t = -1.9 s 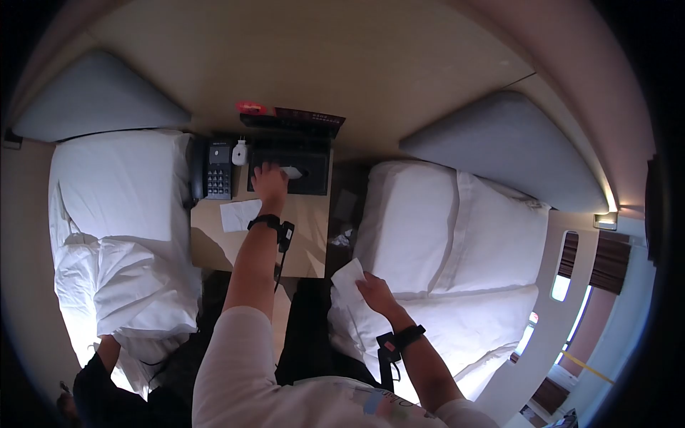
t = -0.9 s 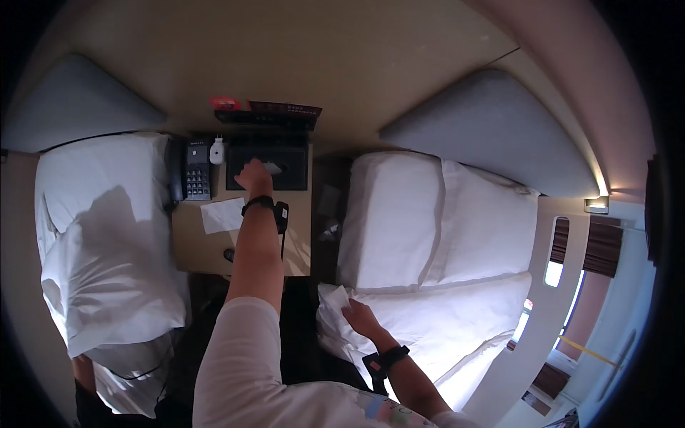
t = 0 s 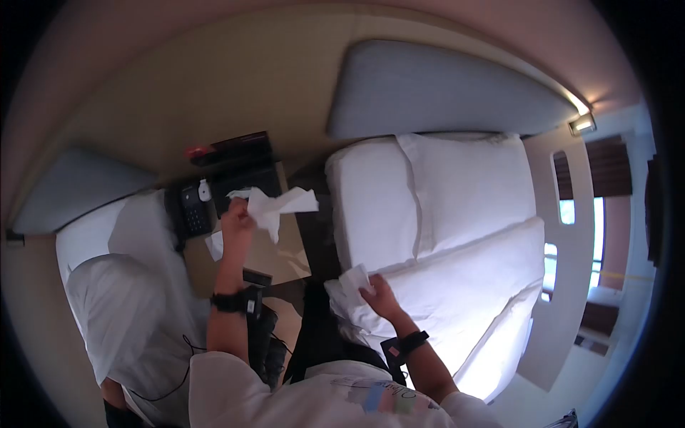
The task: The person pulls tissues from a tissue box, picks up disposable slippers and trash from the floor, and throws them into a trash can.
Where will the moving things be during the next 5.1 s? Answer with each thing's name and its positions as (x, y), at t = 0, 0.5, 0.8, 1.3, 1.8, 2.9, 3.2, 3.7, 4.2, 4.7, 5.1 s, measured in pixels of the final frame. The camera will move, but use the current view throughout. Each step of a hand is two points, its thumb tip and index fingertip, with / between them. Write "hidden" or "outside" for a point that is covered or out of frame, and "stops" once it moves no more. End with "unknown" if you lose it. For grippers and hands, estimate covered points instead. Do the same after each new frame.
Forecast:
white folded tissue: (354, 281) outside outside outside outside outside outside outside outside outside outside
white facial tissue: (276, 205) (467, 394) outside outside outside outside outside outside outside outside outside
left hand: (254, 209)/(253, 203) (444, 385)/(455, 364) outside (469, 427)/(469, 426) outside outside outside outside outside outside outside
right hand: (363, 291)/(366, 283) (458, 427)/(461, 417) outside outside outside outside outside outside outside outside outside

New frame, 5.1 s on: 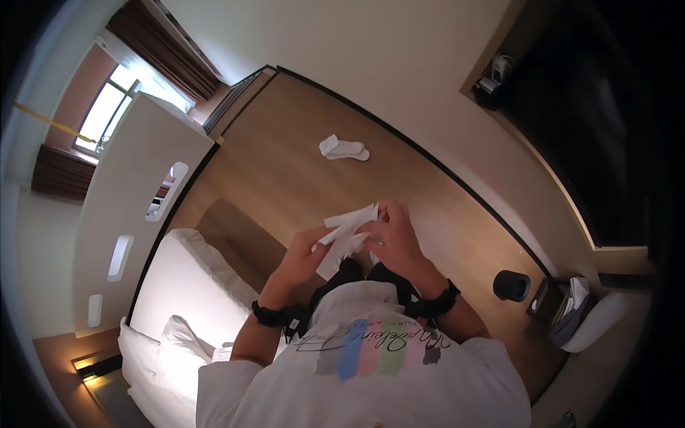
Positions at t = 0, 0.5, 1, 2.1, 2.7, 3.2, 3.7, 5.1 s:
white folded tissue: (348, 240) (329, 159) (348, 107) (360, 130) (346, 101) (314, 134) (317, 130) (329, 154)
white facial tissue: (348, 225) (328, 154) (347, 106) (360, 130) (346, 101) (314, 134) (317, 130) (329, 154)
left hand: (324, 247)/(341, 231) (314, 171)/(327, 159) (345, 111)/(340, 96) (278, 105)/(282, 106) (332, 145)/(336, 147) (331, 151)/(333, 150) (335, 144)/(338, 143) (330, 140)/(334, 141)
right hand: (369, 242)/(364, 234) (344, 157)/(344, 151) (356, 110)/(354, 106) (366, 130)/(373, 133) (344, 109)/(344, 104) (319, 133)/(317, 133) (321, 134)/(316, 132) (327, 160)/(328, 161)

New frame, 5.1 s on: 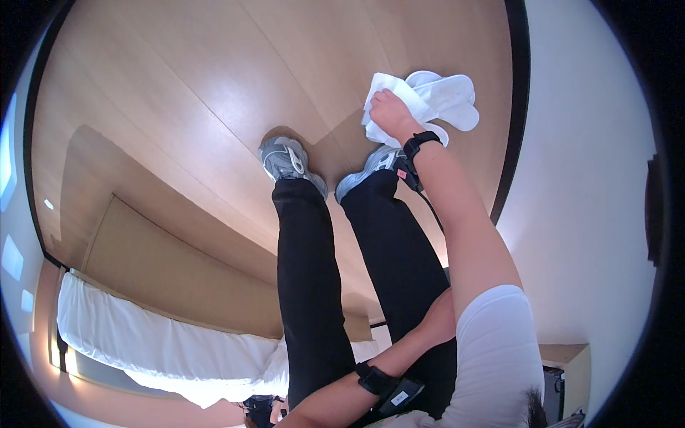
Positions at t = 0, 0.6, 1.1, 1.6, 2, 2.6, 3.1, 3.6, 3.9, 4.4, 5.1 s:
white folded tissue: (392, 97) (412, 82) (423, 88) (433, 105) (434, 109) (437, 121) (445, 125) (449, 133) (462, 130) (496, 153) (501, 363)
white facial tissue: (392, 97) (412, 82) (423, 88) (433, 105) (434, 109) (437, 121) (445, 125) (449, 133) (462, 130) (496, 153) (501, 363)
bunch of white disposable slippers and paper trash: (430, 101) (439, 103) (445, 106) (457, 104) (457, 103) (460, 107) (459, 108) (458, 109) (465, 106) (468, 133) (513, 323)
left hand: (478, 306)/(480, 290) (483, 292)/(484, 269) (476, 276)/(476, 258) (460, 265)/(464, 258) (459, 256)/(466, 248) (465, 248)/(472, 242) (453, 237)/(462, 229) (454, 241)/(465, 234) (440, 242)/(450, 236) (456, 281)/(465, 274) (505, 399)/(503, 393)
right hand: (380, 115)/(380, 114) (401, 95)/(393, 93) (413, 100)/(408, 98) (428, 118)/(423, 119) (431, 113)/(425, 106) (438, 124)/(431, 122) (434, 136)/(430, 131) (431, 140)/(429, 135) (449, 142)/(448, 141) (501, 157)/(501, 153) (502, 367)/(503, 356)

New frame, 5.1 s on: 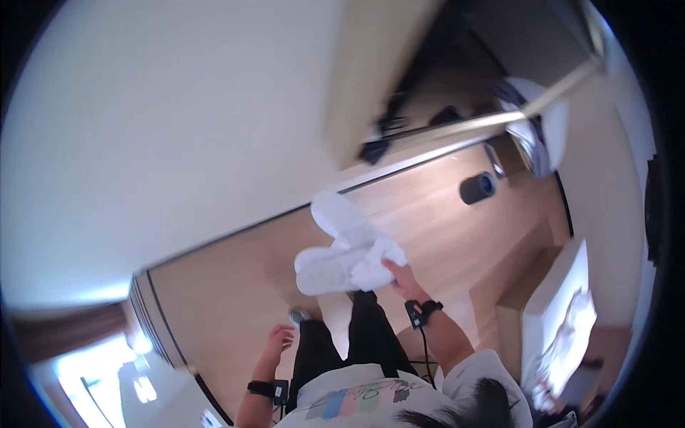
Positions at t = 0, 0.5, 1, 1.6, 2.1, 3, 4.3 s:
white folded tissue: (379, 264) (490, 268) (525, 234) (521, 194) (504, 192) stops
white facial tissue: (379, 264) (490, 268) (525, 234) (521, 194) (504, 192) stops
bunch of white disposable slippers and paper trash: (347, 250) (485, 250) (523, 223) (516, 186) (499, 182) stops
left hand: (287, 332)/(292, 328) (429, 251)/(433, 252) (411, 224)/(412, 231) (443, 189)/(440, 196) (504, 199)/(501, 206) (508, 196)/(505, 202) (500, 177)/(500, 183)
right hand: (385, 262)/(386, 252) (497, 268)/(496, 266) (529, 237)/(528, 242) (526, 195)/(523, 199) (508, 193)/(505, 197) stops

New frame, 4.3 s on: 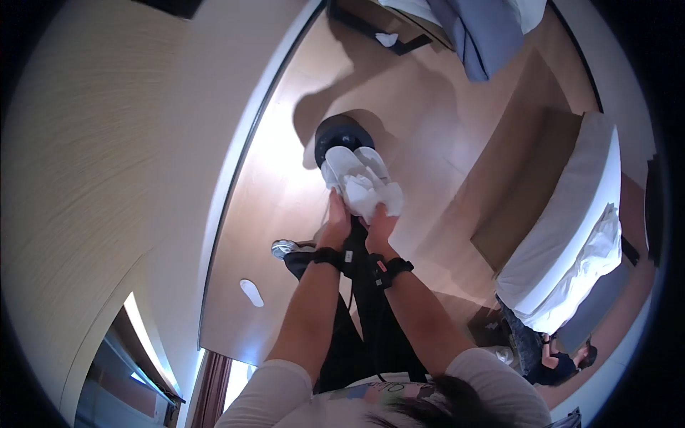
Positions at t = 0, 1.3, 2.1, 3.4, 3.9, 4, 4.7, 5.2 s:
white folded tissue: (371, 197) (351, 192) (357, 184) (343, 166) (342, 161) (339, 176) stops
white facial tissue: (371, 197) (351, 192) (357, 184) (343, 166) (342, 161) (339, 176) stops
bunch of white disposable slippers and paper trash: (355, 175) (344, 172) (350, 171) (342, 159) (342, 160) (339, 175) stops
left hand: (336, 187)/(353, 181) (329, 186)/(336, 198) (334, 185)/(357, 196) (324, 182)/(326, 190) (306, 217)/(319, 216) (298, 225)/(313, 222) (202, 379)/(215, 365) (212, 421)/(214, 407)
right hand: (380, 203)/(390, 199) (359, 201)/(369, 160) (366, 189)/(360, 162) (345, 167)/(340, 149) (346, 162)/(358, 139) (344, 168)/(364, 143) (375, 331)/(349, 311) outside/(358, 423)

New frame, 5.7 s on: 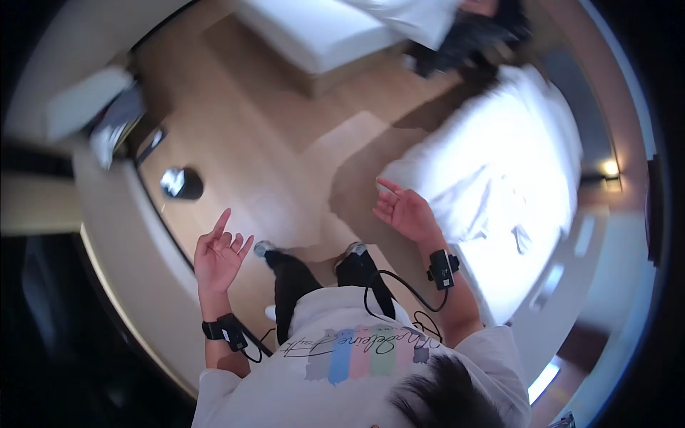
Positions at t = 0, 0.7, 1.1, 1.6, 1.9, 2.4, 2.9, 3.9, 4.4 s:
flat white tissue sheet: hidden (493, 29) (493, 29) (493, 29) (493, 29) (493, 29) (493, 29) (495, 27) (515, 41)
left hand: (214, 233)/(228, 210) (462, 81)/(473, 87) (494, 27)/(501, 34) (543, 64)/(544, 73) (549, 51)/(551, 58) (531, 26)/(532, 29) (514, 31)/(514, 33) (500, 38)/(497, 34) (514, 40)/(514, 41)
right hand: (407, 192)/(380, 182) (527, 226)/(524, 218) (535, 194)/(532, 190) (534, 167)/(533, 166) (554, 126)/(553, 123) (555, 86)/(554, 85) (551, 71)/(547, 69) (534, 55)/(533, 55) (538, 63)/(536, 63)

